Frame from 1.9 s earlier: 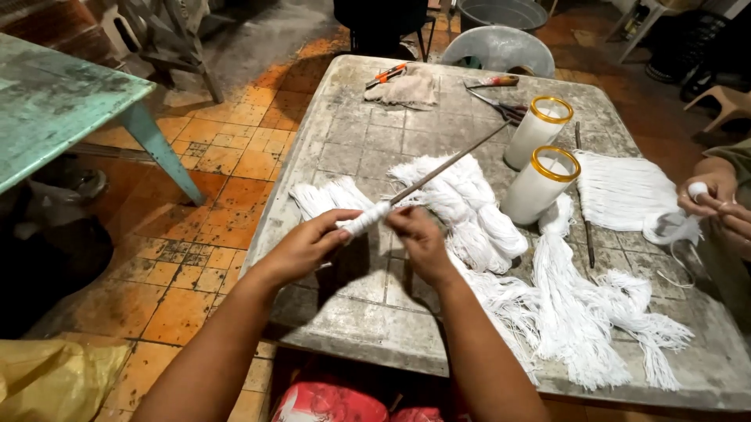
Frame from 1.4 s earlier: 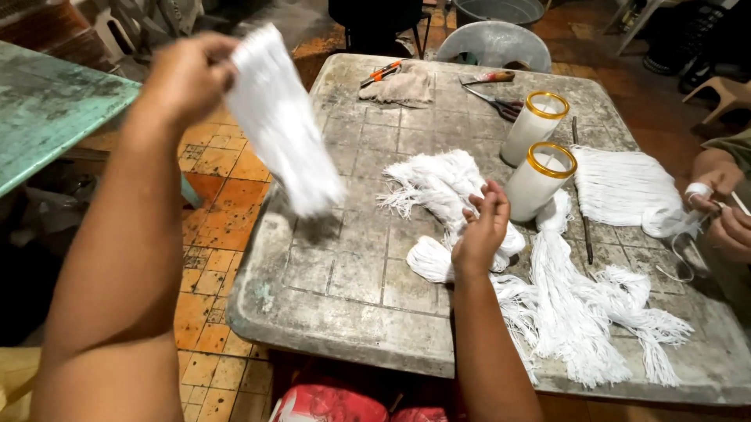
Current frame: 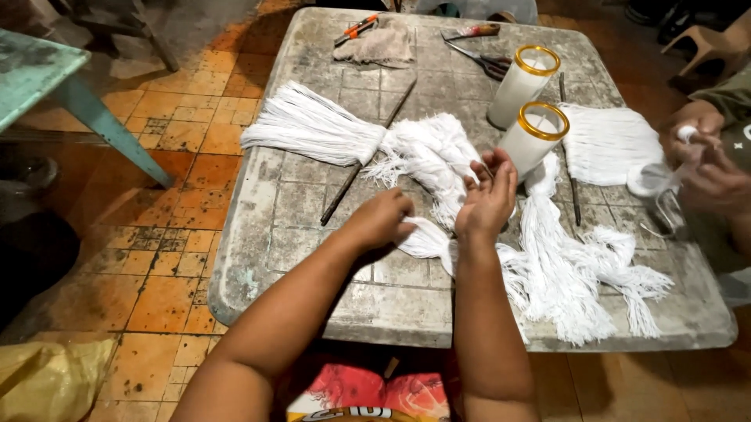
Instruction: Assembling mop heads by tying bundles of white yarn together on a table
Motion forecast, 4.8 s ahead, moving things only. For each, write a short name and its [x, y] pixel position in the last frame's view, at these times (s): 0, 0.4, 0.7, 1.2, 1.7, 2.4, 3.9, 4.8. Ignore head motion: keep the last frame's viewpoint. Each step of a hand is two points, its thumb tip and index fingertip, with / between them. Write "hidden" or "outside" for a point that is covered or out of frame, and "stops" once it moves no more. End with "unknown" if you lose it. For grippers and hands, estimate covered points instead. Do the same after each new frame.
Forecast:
small white yarn bundle: [446, 250] [428, 240] [425, 236] [451, 282] [432, 274] [465, 244] [423, 242] [432, 243]
left hand: [417, 236]/[410, 222] [406, 211]/[408, 197] [396, 195]/[402, 183] [411, 251]/[441, 206] [403, 230]/[417, 216] [414, 244]/[428, 220] [408, 229]/[407, 221] [415, 229]/[415, 223]
right hand: [511, 165]/[502, 152] [412, 192]/[413, 195] [409, 256]/[411, 227] [413, 256]/[421, 238] [413, 284]/[414, 261] [486, 256]/[472, 231] [418, 262]/[425, 236] [426, 256]/[433, 244]

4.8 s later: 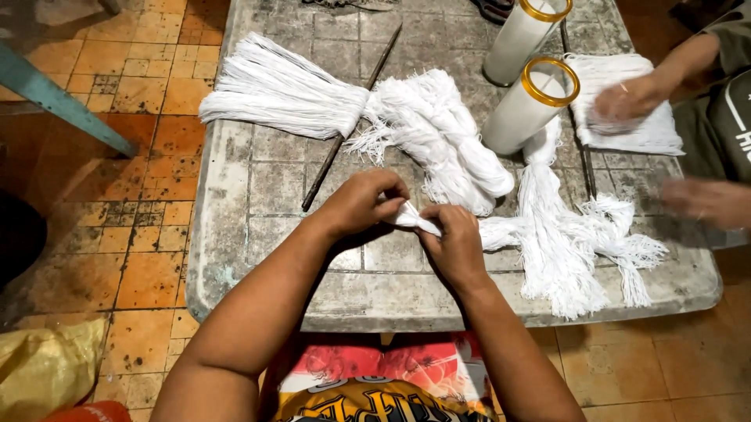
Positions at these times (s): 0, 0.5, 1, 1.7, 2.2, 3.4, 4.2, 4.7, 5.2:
small white yarn bundle: [422, 223] [418, 219] [428, 223] [435, 212] [417, 204] [390, 169] [397, 180] [405, 194] [382, 191]
short white tie string: hidden hidden hidden hidden hidden [368, 157] [372, 167] [374, 173] hidden
left hand: [404, 206]/[404, 199] [392, 177]/[397, 166] [417, 218]/[408, 211] [421, 207]/[412, 182] [394, 192]/[400, 160] [374, 159]/[377, 151] [370, 167]/[376, 159] [369, 162]/[376, 156] [378, 156]/[372, 151]
right hand: [416, 231]/[423, 218] [418, 227]/[424, 217] [418, 226]/[427, 213] [426, 212]/[427, 205] [398, 214]/[403, 203] [395, 181]/[395, 159] [389, 184]/[392, 171] [392, 175]/[391, 169] [372, 198]/[376, 205]

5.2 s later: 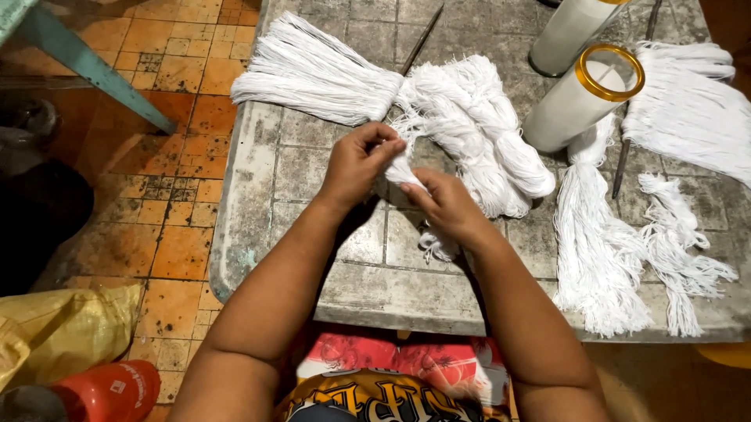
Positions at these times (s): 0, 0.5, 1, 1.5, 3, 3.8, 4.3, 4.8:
small white yarn bundle: [411, 182] [465, 180] [396, 167] [386, 138] [421, 200] stops
short white tie string: hidden hidden hidden hidden [408, 138] [411, 151] [424, 158] [430, 156]
left hand: [409, 145]/[403, 139] [372, 117]/[388, 118] [361, 106]/[391, 138] [290, 82]/[314, 109] [391, 144]/[408, 127] [389, 147]/[413, 120] [405, 151]/[406, 150] [412, 158]/[408, 161]
right hand: [400, 189]/[403, 196] [473, 135]/[451, 137] [408, 203]/[403, 191] [470, 151]/[468, 147] [435, 199]/[437, 166] [425, 167]/[428, 156] [407, 176]/[416, 150] [416, 163]/[420, 164]

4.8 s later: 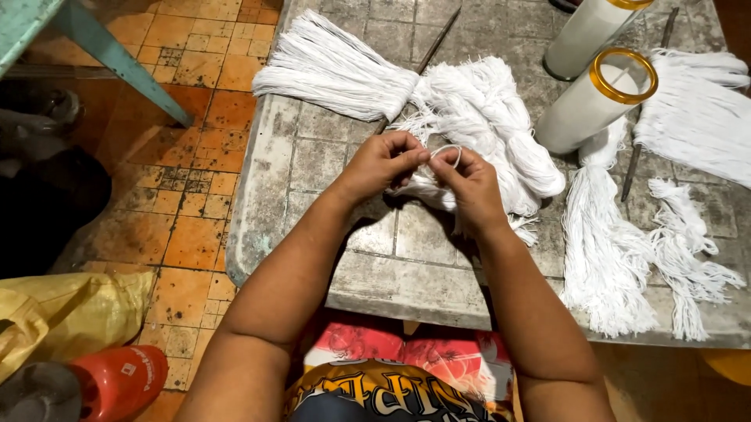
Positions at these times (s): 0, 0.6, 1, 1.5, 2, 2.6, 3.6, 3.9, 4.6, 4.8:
small white yarn bundle: [437, 192] [437, 192] [437, 192] [437, 192] [405, 186] [400, 182] [404, 182] [410, 183] [417, 183] [422, 183]
short white tie string: [445, 154] [447, 155] [451, 163] [425, 184] [182, 180] [272, 354] hidden hidden hidden hidden
left hand: [427, 154]/[422, 158] [433, 166]/[431, 157] [431, 157]/[429, 157] [436, 165]/[436, 166] [164, 164]/[154, 156] [266, 356]/[271, 353] [147, 226]/[131, 204] [332, 170]/[332, 161] [395, 193]/[392, 169] [414, 202]/[414, 169]
right hand: [431, 160]/[434, 161] [439, 155]/[439, 162] [433, 157]/[435, 152] [421, 170]/[424, 170] [409, 205]/[410, 168] [415, 194]/[414, 166] [417, 194]/[416, 160] [421, 197]/[422, 159] [420, 198]/[418, 166] [420, 193]/[422, 166]

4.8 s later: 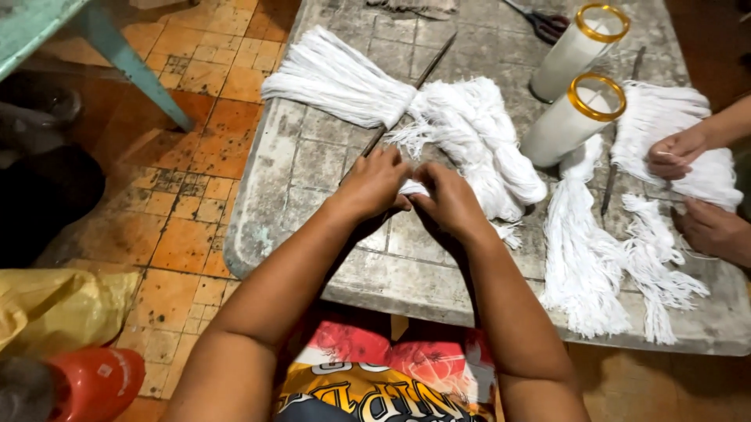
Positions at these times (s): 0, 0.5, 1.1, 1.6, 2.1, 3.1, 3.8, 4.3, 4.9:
small white yarn bundle: [415, 189] [411, 185] [408, 188] [409, 188] [411, 186] [419, 179] [424, 171] [442, 205] [414, 184]
left hand: [406, 208]/[408, 176] [399, 193]/[395, 180] [327, 33]/outside [359, 100]/outside [434, 163]/[452, 92] [413, 182]/[419, 152] [392, 144]/[393, 133] [384, 146]/[383, 138] [383, 148]/[383, 144]
right hand: [412, 200]/[415, 175] [406, 201]/[408, 167] [405, 205]/[407, 170] [404, 204]/[411, 171] [415, 189]/[414, 167] [416, 197]/[419, 181] [442, 199]/[442, 178] [497, 228]/[508, 173] [428, 206]/[428, 186]

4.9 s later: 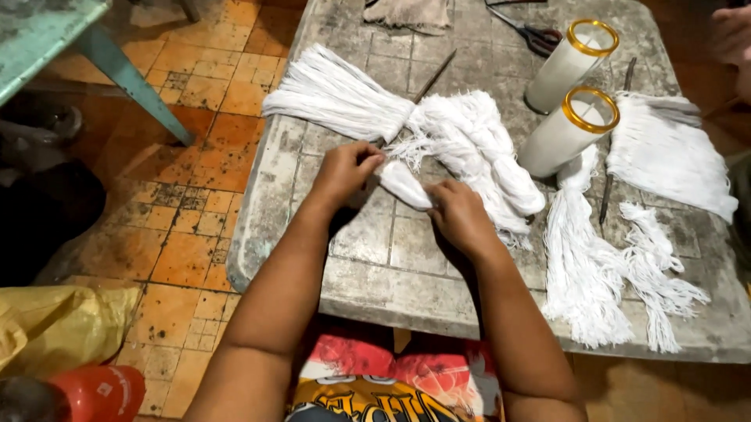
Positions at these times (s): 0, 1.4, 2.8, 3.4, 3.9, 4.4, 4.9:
small white yarn bundle: [413, 193] [430, 182] stops
long white yarn strand: hidden [297, 145] [476, 238] [427, 243] [385, 208] [402, 211] [399, 207]
left hand: [382, 159]/[382, 154] [141, 87]/[152, 80] [240, 108]/[259, 100] [457, 226]/[461, 182] [333, 217]/[319, 223] [332, 196]/[325, 187] [390, 221]/[385, 230]
right hand: [427, 215]/[427, 195] [445, 197]/[442, 184] [451, 175]/[451, 173] [453, 189]/[448, 182] [439, 193]/[437, 193] [435, 206]/[428, 209] [438, 199]/[435, 197]

